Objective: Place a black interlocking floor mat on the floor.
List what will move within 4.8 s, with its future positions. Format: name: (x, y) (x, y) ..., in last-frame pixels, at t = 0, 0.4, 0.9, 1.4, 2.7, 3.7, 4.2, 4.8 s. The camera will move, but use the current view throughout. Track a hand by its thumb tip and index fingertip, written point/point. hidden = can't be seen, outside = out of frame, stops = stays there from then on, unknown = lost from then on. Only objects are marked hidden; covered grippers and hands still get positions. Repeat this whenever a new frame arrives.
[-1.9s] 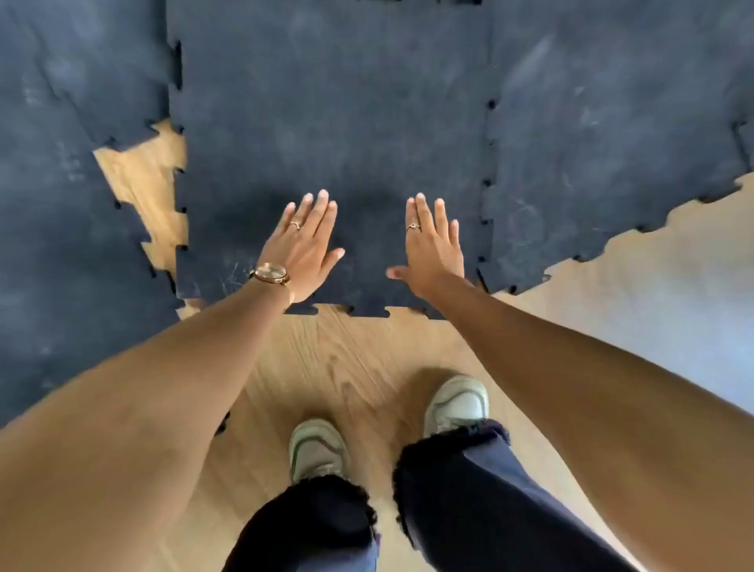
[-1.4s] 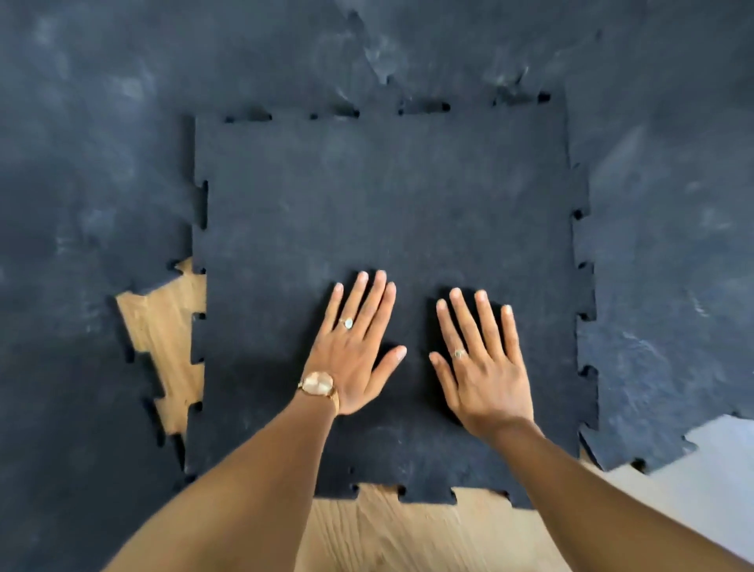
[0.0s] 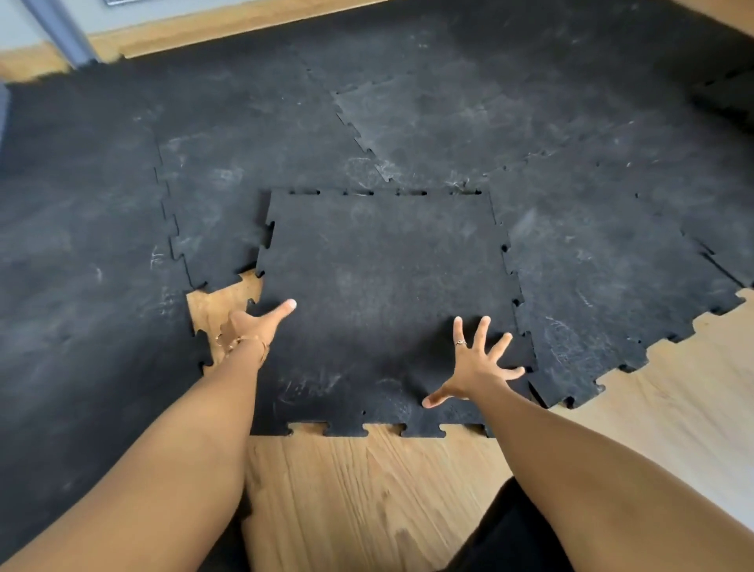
black interlocking floor mat: (386, 295) (383, 309) (368, 361) (349, 360) (350, 375) (366, 365) (356, 362) (364, 362)
left hand: (295, 306)/(242, 318) (282, 317)/(254, 341) (266, 403)/(233, 431) (243, 430)/(211, 482) (305, 401)/(209, 410) (287, 416)/(213, 395) (271, 409)/(208, 379) (267, 420)/(192, 389)
right hand: (423, 408)/(460, 317) (445, 405)/(467, 317) (424, 386)/(440, 316) (427, 430)/(387, 342) (420, 378)/(477, 315) (458, 372)/(517, 314) (444, 364)/(491, 312) (453, 314)/(485, 328)

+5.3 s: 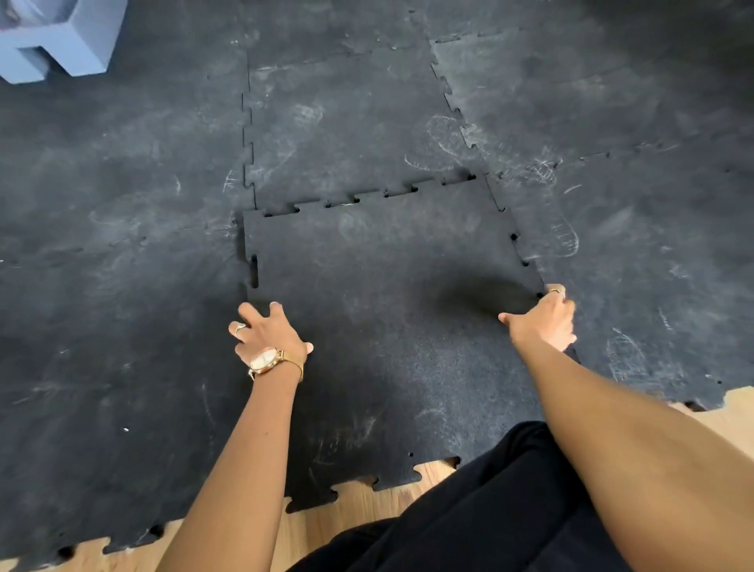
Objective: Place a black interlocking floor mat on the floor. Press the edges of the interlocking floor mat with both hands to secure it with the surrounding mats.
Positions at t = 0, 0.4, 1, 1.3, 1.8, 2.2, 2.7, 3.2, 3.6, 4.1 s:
black interlocking floor mat: (398, 321) (391, 319) (370, 316) (364, 309) (384, 313) stops
left hand: (313, 345)/(276, 311) (430, 321)/(431, 240) (455, 327)/(513, 260) (461, 326)/(519, 260) (512, 295)/(477, 257) (507, 295)/(480, 260) (502, 293)/(475, 262) (452, 234)/(413, 213) stops
right hand: (503, 317)/(544, 299) (466, 349)/(532, 300) (461, 359)/(561, 336) (465, 359)/(565, 333) (605, 274)/(633, 274) (572, 292)/(615, 281) (579, 272)/(620, 276) (578, 267)/(609, 266) (528, 260)/(559, 241) (533, 224)/(573, 226)

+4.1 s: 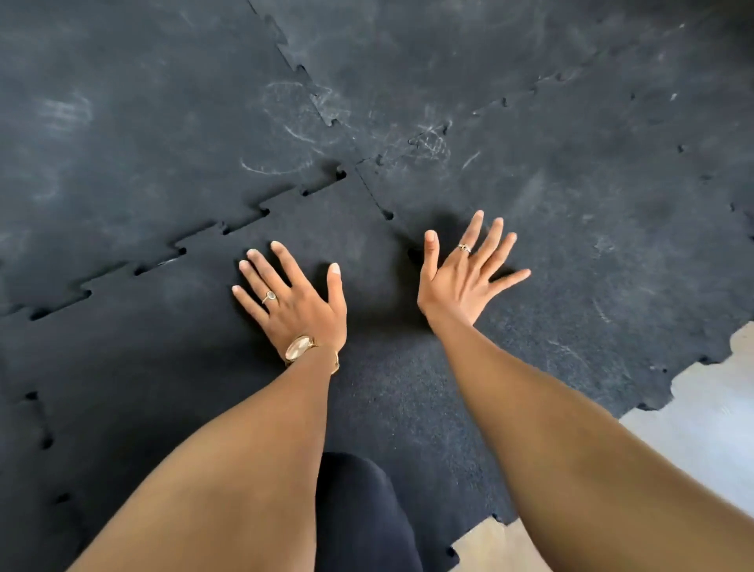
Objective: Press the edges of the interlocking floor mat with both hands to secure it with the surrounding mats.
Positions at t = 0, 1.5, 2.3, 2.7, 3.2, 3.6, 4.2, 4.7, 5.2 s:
left hand: (330, 268)/(272, 250) (325, 267)/(271, 251) (329, 268)/(275, 254) (328, 269)/(274, 254) (329, 272)/(276, 257) (178, 293)/(120, 285) (175, 301)/(119, 291) (176, 302)/(121, 290) (124, 328)/(72, 312)
right hand: (433, 234)/(482, 218) (396, 167)/(434, 152) (320, 57)/(358, 27) (310, 116)/(332, 93) (228, 149)/(236, 106) (238, 156)/(253, 124) (209, 166)/(222, 119) (132, 192)/(148, 147) (137, 195)/(160, 150)

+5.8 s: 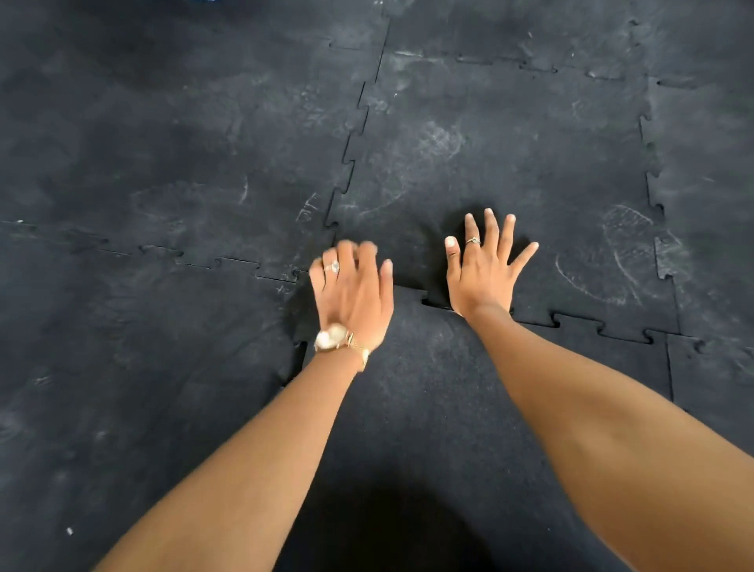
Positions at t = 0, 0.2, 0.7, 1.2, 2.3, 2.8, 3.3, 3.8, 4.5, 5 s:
left hand: (382, 263)/(368, 262) (430, 226)/(408, 196) (438, 228)/(416, 191) (369, 238)/(344, 198) (370, 296)/(373, 250) (352, 340)/(338, 291) (351, 405)/(332, 354) (336, 396)/(323, 335) (342, 390)/(330, 333) (326, 526)/(310, 453)
right hand: (454, 241)/(473, 220) (473, 242)/(484, 219) (481, 274)/(523, 258) (460, 280)/(512, 267) (405, 285)/(443, 263) (406, 303)/(442, 278) (399, 338)/(439, 308) (399, 339)/(439, 308) (367, 453)/(410, 416) (362, 533)/(392, 452)

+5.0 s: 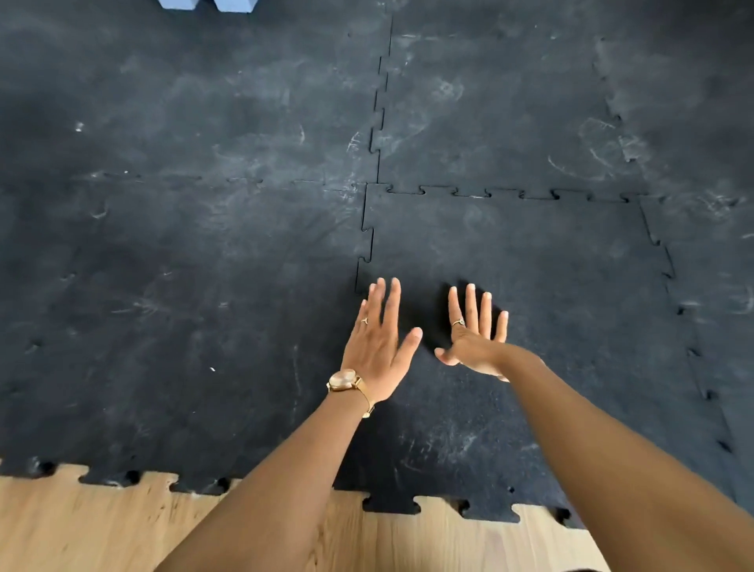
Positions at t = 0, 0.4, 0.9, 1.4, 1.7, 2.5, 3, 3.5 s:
left hand: (415, 328)/(395, 281) (415, 321)/(399, 279) (407, 348)/(393, 307) (430, 418)/(406, 356) (429, 416)/(407, 357) (373, 450)/(363, 457) (360, 478)/(366, 361) (360, 459)/(367, 362)
right hand: (436, 353)/(450, 293) (438, 356)/(454, 292) (435, 354)/(451, 293) (438, 352)/(453, 304) (438, 349)/(453, 303) (437, 407)/(454, 347) (423, 476)/(461, 346) (426, 472)/(461, 339)

